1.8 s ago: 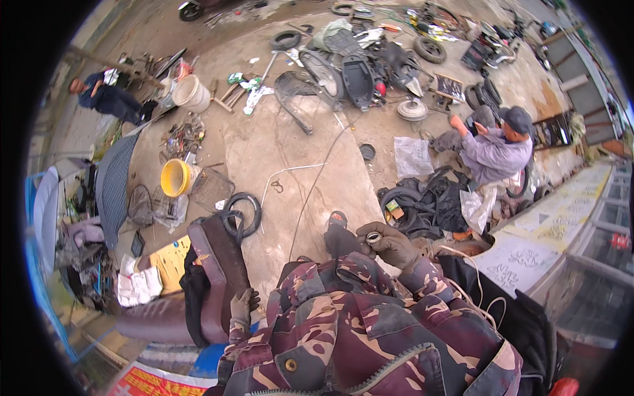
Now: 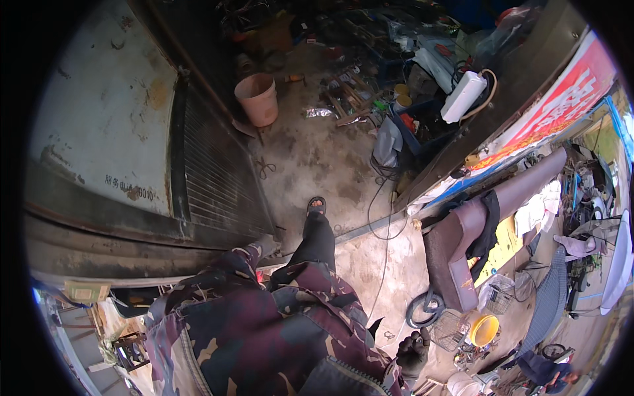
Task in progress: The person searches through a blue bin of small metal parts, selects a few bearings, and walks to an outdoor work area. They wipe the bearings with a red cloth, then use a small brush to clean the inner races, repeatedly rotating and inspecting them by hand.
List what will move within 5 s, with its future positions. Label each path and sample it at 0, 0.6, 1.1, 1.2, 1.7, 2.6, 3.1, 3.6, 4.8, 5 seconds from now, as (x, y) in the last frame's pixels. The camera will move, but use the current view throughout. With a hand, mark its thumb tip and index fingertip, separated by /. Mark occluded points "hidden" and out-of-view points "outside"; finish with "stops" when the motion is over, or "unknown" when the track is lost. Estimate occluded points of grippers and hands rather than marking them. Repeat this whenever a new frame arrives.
small metal bearing ring: hidden (380, 217) (381, 161) (383, 160) hidden hidden hidden hidden hidden hidden
red cloth: hidden hidden hidden hidden hidden hidden hidden hidden (398, 101) (395, 120)
left hand: (281, 245)/(279, 247) (259, 193)/(260, 195) (248, 181)/(244, 182) (247, 181)/(244, 183) (251, 159)/(250, 165) (243, 140)/(239, 145) (272, 135)/(268, 141) (280, 139)/(276, 145) (391, 86)/(393, 94) (386, 101)/(389, 108)
right hand: (417, 347)/(425, 330) (396, 211)/(378, 212) (392, 154)/(384, 152) (392, 152)/(385, 151) (411, 160)/(407, 161) (444, 177)/(442, 181) (454, 189)/(454, 193) (456, 176)/(458, 180) (403, 115)/(398, 115) (398, 139)/(393, 140)

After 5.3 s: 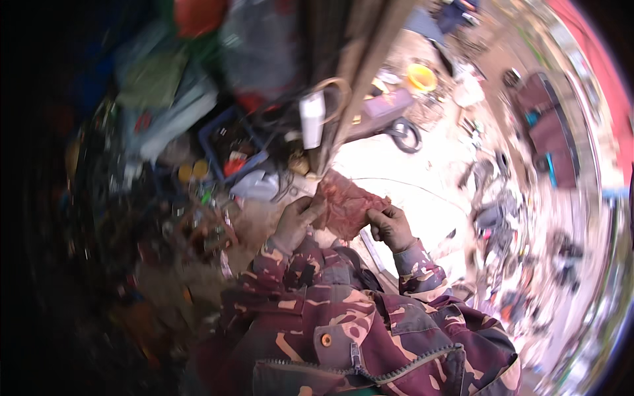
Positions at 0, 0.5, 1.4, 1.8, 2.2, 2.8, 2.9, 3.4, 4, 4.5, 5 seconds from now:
small metal bearing ring: hidden hidden (486, 268) (489, 250) (501, 245) (520, 210) (517, 200) (523, 178) (523, 152) hidden hidden
red cloth: (347, 206) (386, 234) (317, 186) (348, 163) (390, 147) (406, 148) (407, 142) (428, 122) (458, 113) (474, 108) (480, 106)
left hand: (320, 206)/(322, 210) (383, 228)/(388, 223) (323, 176)/(319, 169) (346, 161)/(344, 156) (391, 141)/(386, 139) (410, 149)/(403, 147) (411, 144)/(405, 142) (432, 124)/(426, 122) (443, 114)/(438, 112) (475, 105)/(472, 104) (481, 105)/(478, 103)
right hand: (368, 211)/(366, 217) (402, 250)/(399, 248) (486, 271)/(485, 263) (492, 250)/(491, 243) (508, 245)/(505, 240) (521, 210)/(520, 204) (518, 200)/(518, 195) (527, 179)/(525, 176) (525, 150)/(523, 147) (532, 156)/(531, 154) (537, 153)/(535, 151)

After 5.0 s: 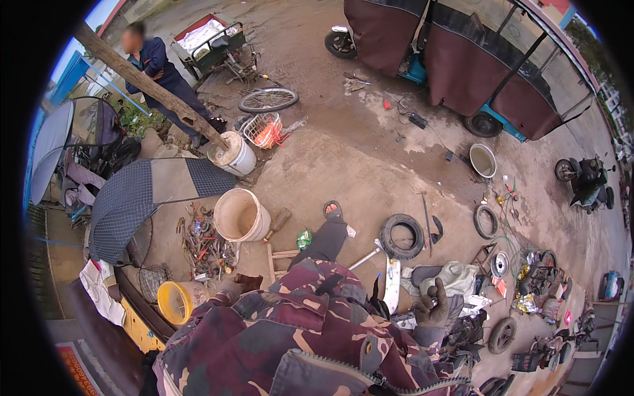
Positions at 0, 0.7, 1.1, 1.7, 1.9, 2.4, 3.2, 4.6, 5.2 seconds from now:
red cloth: (248, 283) (322, 81) (323, 62) (323, 56) (319, 51) (328, 51) (333, 61) (327, 53) (334, 52)
left hand: (244, 283)/(240, 280) (309, 82)/(310, 82) (308, 58)/(310, 60) (306, 57)/(307, 61) (296, 49)/(301, 48) (310, 58)/(307, 46) (325, 59)/(327, 60) (321, 50)/(324, 55) (333, 60)/(331, 45)
right hand: (442, 288)/(438, 278) (350, 77)/(350, 77) (336, 62)/(339, 68) (333, 56)/(334, 61) (334, 55)/(335, 61) (336, 46)/(338, 50) (340, 53)/(344, 56) (339, 55)/(337, 61) (343, 55)/(342, 58)

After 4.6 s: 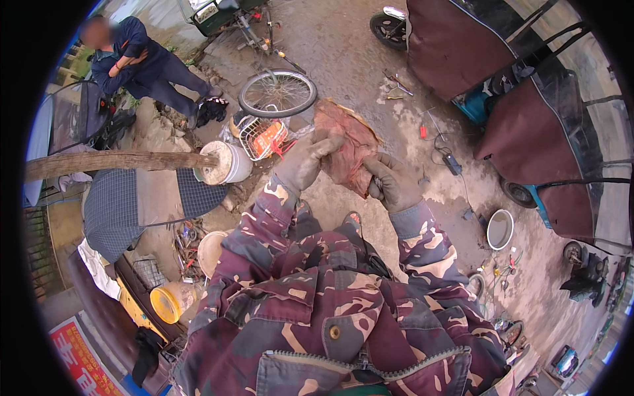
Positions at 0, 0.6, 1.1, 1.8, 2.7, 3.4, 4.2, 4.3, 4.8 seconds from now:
red cloth: (347, 146) (360, 149) (343, 169) (351, 173) (339, 181) (351, 166) (353, 171) (351, 168) (345, 166)
left hand: (337, 142)/(342, 144) (352, 181)/(356, 143) (335, 142)/(340, 143) (325, 139)/(334, 131) (311, 133)/(318, 141) (327, 165)/(331, 164) (317, 161)/(318, 148) (312, 154)/(318, 145) (308, 142)/(320, 140)
right hand: (367, 160)/(361, 162) (377, 149)/(374, 155) (381, 161)/(373, 160) (372, 174)/(370, 172) (359, 190)/(354, 184) (354, 180)/(352, 167) (367, 183)/(365, 181) (368, 183)/(366, 181) (372, 193)/(368, 187)

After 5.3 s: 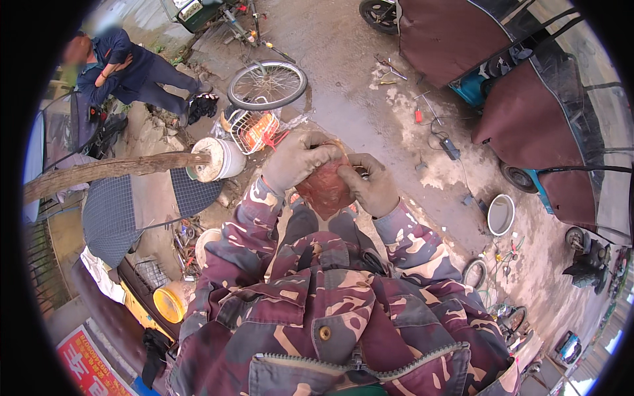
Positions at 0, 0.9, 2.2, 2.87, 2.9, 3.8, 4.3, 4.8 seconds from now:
red cloth: (326, 184) (320, 171) (326, 191) (337, 175) (338, 176) (334, 163) (335, 177) (325, 174)
left hand: (334, 155)/(334, 153) (328, 158)/(320, 151) (339, 178)/(331, 171) (333, 183)/(330, 178) (334, 185)/(331, 179) (331, 174)/(330, 168) (329, 179)/(329, 172) (326, 165)/(330, 159)
right hand: (341, 171)/(344, 164) (335, 159)/(339, 157) (345, 180)/(350, 180) (348, 183)/(347, 181) (348, 185)/(347, 183) (342, 172)/(342, 167) (339, 179)/(341, 174) (342, 173)/(344, 165)

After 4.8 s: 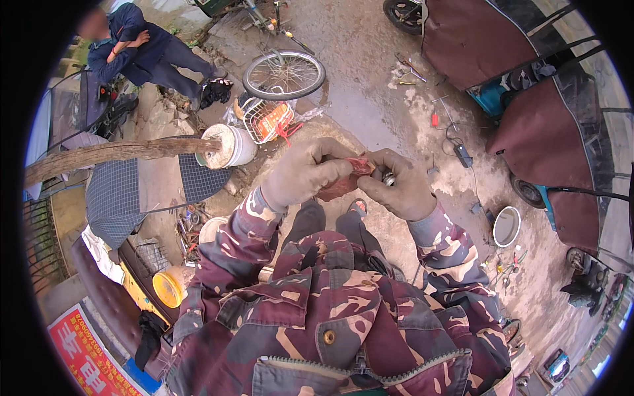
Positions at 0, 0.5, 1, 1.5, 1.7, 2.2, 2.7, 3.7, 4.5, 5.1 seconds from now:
red cloth: (346, 178) (352, 181) (348, 178) (346, 181) (349, 172) (349, 164) (347, 171) (356, 193) (429, 178) (428, 132)
small red scrap: hidden hidden hidden hidden hidden hidden hidden (361, 160) (287, 148) (274, 102)
left hand: (349, 170)/(352, 164) (351, 166)/(342, 162) (351, 163)/(350, 158) (347, 165)/(345, 163) (348, 168)/(347, 164) (346, 174)/(347, 166) (349, 181)/(348, 172) (364, 170)/(360, 166) (292, 163)/(295, 148) (278, 114)/(278, 102)
right hand: (364, 180)/(365, 170) (365, 165)/(366, 164) (362, 166)/(364, 164) (357, 168)/(364, 167) (359, 171)/(366, 169) (356, 171)/(359, 169) (359, 186)/(358, 173) (360, 181)/(358, 173) (450, 183)/(447, 187) (453, 134)/(449, 138)

